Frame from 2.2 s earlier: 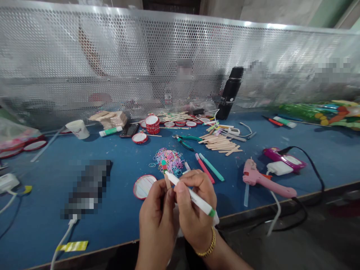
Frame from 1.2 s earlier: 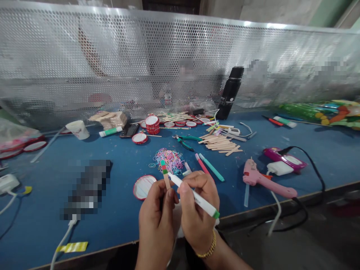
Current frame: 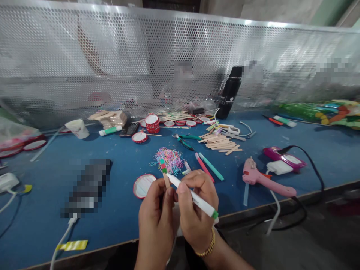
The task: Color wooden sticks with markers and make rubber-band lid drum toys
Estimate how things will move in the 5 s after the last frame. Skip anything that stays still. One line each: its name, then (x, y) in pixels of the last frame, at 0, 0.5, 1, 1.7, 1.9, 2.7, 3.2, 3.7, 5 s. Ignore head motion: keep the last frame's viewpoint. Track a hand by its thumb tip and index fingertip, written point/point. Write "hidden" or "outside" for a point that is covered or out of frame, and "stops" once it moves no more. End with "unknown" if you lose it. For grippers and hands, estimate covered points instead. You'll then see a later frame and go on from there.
wooden craft stick with colored stripes: (165, 175) (165, 176) (164, 175) (165, 175) (165, 175) (166, 176) (172, 172) (173, 170) (175, 173)
white marker with green end: (193, 196) (193, 196) (193, 194) (193, 195) (194, 195) (196, 194) (189, 183) (190, 185) (193, 187)
left hand: (172, 186)/(176, 188) (172, 186)/(176, 188) (172, 186)/(176, 189) (172, 186)/(175, 188) (172, 186)/(175, 188) (172, 187)/(176, 190) (174, 190)/(170, 183) (103, 182)/(84, 162) (72, 169)/(65, 158)
right hand: (183, 186)/(184, 190) (184, 184)/(184, 191) (184, 183)/(184, 189) (182, 183)/(183, 189) (184, 184)/(185, 190) (186, 182)/(184, 184) (174, 178)/(175, 175) (175, 177)/(176, 174) (178, 178)/(177, 176)

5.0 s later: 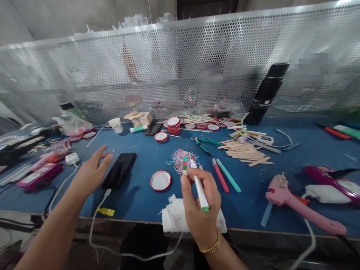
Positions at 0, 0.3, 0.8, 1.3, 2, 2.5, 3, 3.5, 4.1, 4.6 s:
wooden craft stick with colored stripes: (184, 171) (184, 171) (184, 172) (185, 171) (186, 170) (185, 172) (184, 172) (185, 170) (197, 172) (179, 169)
white marker with green end: (200, 187) (199, 188) (199, 188) (200, 188) (201, 188) (199, 189) (198, 190) (200, 188) (212, 179) (208, 190)
left hand: (111, 154)/(107, 146) (103, 168)/(105, 155) (104, 177)/(114, 172) (131, 163)/(125, 145) (132, 162)/(128, 144) (105, 159)/(103, 147) (105, 167)/(115, 161) (149, 192)/(157, 191) (195, 186)/(199, 190) (182, 181)/(185, 196)
right hand: (187, 177)/(186, 174) (186, 178)/(186, 174) (186, 178)/(185, 176) (187, 177)/(186, 175) (188, 177)/(188, 175) (186, 179)/(186, 176) (185, 179)/(185, 176) (186, 178)/(188, 173) (210, 173)/(206, 163) (202, 180)/(201, 181)

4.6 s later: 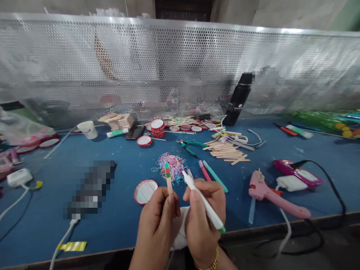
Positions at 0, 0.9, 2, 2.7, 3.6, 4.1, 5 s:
wooden craft stick with colored stripes: (169, 179) (170, 181) (168, 179) (161, 180) (155, 185) (153, 199) (134, 191)
white marker with green end: (204, 202) (197, 203) (208, 180) (202, 175) (206, 187) (202, 214) (187, 221)
clear marker cap with green tip: hidden (188, 180) (188, 180) (188, 180) (185, 182) (176, 203) (156, 195)
left hand: (173, 193)/(177, 211) (176, 195)/(178, 211) (175, 193)/(179, 202) (165, 194)/(172, 198) (166, 200)/(167, 202) (175, 204)/(171, 198) (156, 192)/(157, 191)
right hand: (196, 190)/(195, 193) (189, 193)/(188, 199) (206, 182)/(199, 175) (197, 176)/(196, 162) (188, 186)/(188, 185) (177, 205)/(179, 208) (182, 218)/(178, 215)

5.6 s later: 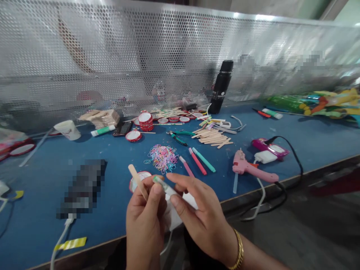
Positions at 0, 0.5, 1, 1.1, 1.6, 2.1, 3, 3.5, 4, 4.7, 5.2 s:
wooden craft stick with colored stripes: (138, 181) (155, 175) (162, 176) (161, 177) (158, 177) (148, 175) (139, 175) (144, 178) (160, 172) stops
white marker with green end: (175, 197) (195, 159) (191, 164) stops
clear marker cap with green tip: (161, 184) (188, 151) (185, 155) stops
mauve-pink marker: (188, 170) (188, 170) (188, 170) (188, 170) (184, 164) (187, 156) (185, 169) (192, 204) (188, 177) (187, 186) (187, 188)
clear marker cap: (182, 159) (182, 159) (182, 159) (182, 159) (178, 157) (179, 148) (180, 162) stops
left hand: (159, 182)/(156, 179) (152, 181)/(163, 187) (163, 182)/(168, 194) (162, 183)/(167, 196) (161, 183)/(169, 194) (150, 181)/(160, 185) (145, 185)/(153, 184) (152, 189)/(162, 190) (166, 183)/(171, 189) (169, 180)/(171, 189) (170, 180)/(173, 186)
right hand: (173, 197)/(165, 179) (195, 159)/(190, 151) (191, 161)/(192, 158) (189, 162)/(193, 163) (186, 163)/(190, 167) (190, 156)/(193, 160) (191, 169)/(191, 168) (195, 199)/(195, 183) (193, 174)/(188, 168) (185, 183)/(185, 184) (179, 184)/(180, 188)

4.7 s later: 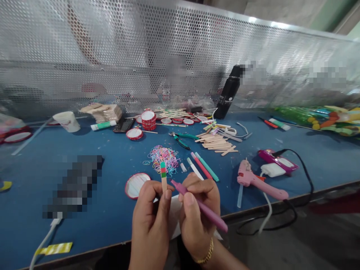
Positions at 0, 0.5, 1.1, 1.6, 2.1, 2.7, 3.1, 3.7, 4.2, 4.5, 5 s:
mauve-pink marker: (200, 206) (195, 207) stops
right hand: (189, 194)/(190, 195) (182, 194)/(183, 199) (178, 192)/(180, 197) (181, 190)/(182, 197) (178, 192)/(180, 199) (178, 193)/(180, 199) (182, 190)/(183, 197) (181, 191)/(181, 199) (179, 192)/(180, 200) (182, 192)/(183, 199) (182, 191)/(182, 200)

